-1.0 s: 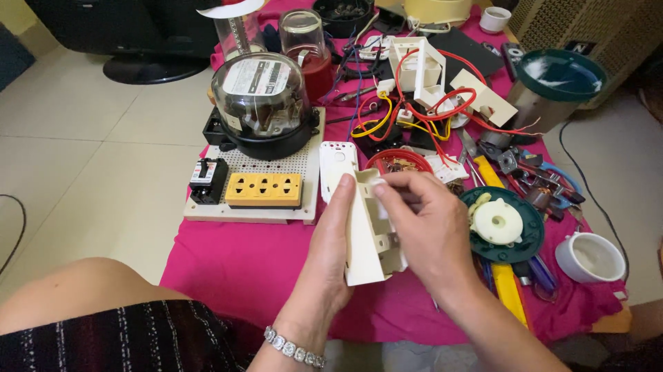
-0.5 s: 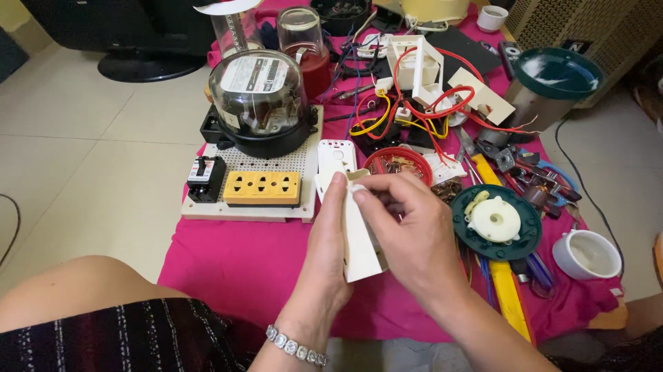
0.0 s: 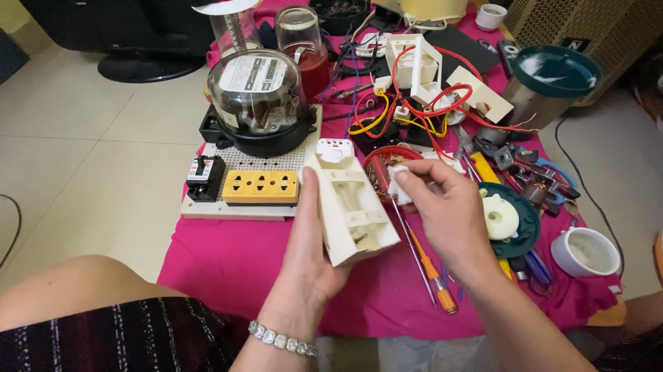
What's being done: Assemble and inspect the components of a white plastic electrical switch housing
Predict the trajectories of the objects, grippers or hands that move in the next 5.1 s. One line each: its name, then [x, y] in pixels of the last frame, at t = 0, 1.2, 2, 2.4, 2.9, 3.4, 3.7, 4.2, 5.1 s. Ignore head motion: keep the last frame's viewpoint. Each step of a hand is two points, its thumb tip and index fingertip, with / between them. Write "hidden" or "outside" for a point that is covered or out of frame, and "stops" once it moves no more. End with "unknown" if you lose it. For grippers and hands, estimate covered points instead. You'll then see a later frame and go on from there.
white plastic switch housing: [350, 209] [318, 196] [320, 196] [330, 199] [346, 209] [350, 207] [367, 220] [377, 225] [325, 195]
small white cotton wad: [398, 183] [342, 205] [344, 209] [345, 211] [346, 203] [362, 190] [366, 200] [368, 188] [366, 206]
left hand: [312, 160]/[359, 177] [289, 175]/[325, 165] [295, 171]/[331, 170] [307, 168]/[349, 165] [324, 176]/[360, 166] [322, 171]/[358, 161] [338, 180]/[372, 176] [347, 185]/[383, 181] [288, 160]/[327, 159]
right hand: [401, 175]/[398, 168] [346, 208]/[341, 197] [349, 212]/[343, 203] [352, 215]/[342, 204] [352, 206]/[345, 196] [367, 189]/[363, 178] [371, 187]/[360, 179] [371, 190]/[369, 175] [366, 205]/[367, 191]

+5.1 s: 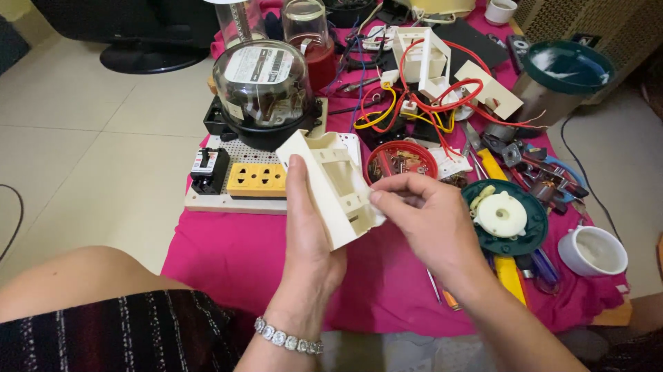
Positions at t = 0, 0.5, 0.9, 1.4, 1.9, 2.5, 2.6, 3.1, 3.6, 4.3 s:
white plastic switch housing: [331, 188] [331, 189] [356, 197] [376, 212] [380, 214] [368, 194] [341, 183] [331, 178] [327, 187] [325, 190]
small white cotton wad: [373, 200] [357, 208] [383, 184] [380, 177] [382, 183] [397, 185] [382, 199] [392, 183] [389, 190] [361, 220]
left hand: [295, 152]/[333, 153] [312, 157]/[347, 165] [333, 151]/[365, 169] [357, 170]/[381, 166] [350, 173]/[383, 167] [336, 164]/[378, 158] [304, 158]/[349, 151] [280, 163]/[329, 145] [276, 179]/[331, 153] [274, 191]/[325, 160]
right hand: [373, 199]/[373, 185] [357, 205]/[354, 192] [383, 181]/[383, 168] [384, 171]/[379, 160] [385, 177]/[382, 169] [398, 181]/[394, 171] [383, 196]/[378, 185] [398, 179]/[389, 169] [380, 192]/[386, 179] [354, 215]/[355, 213]

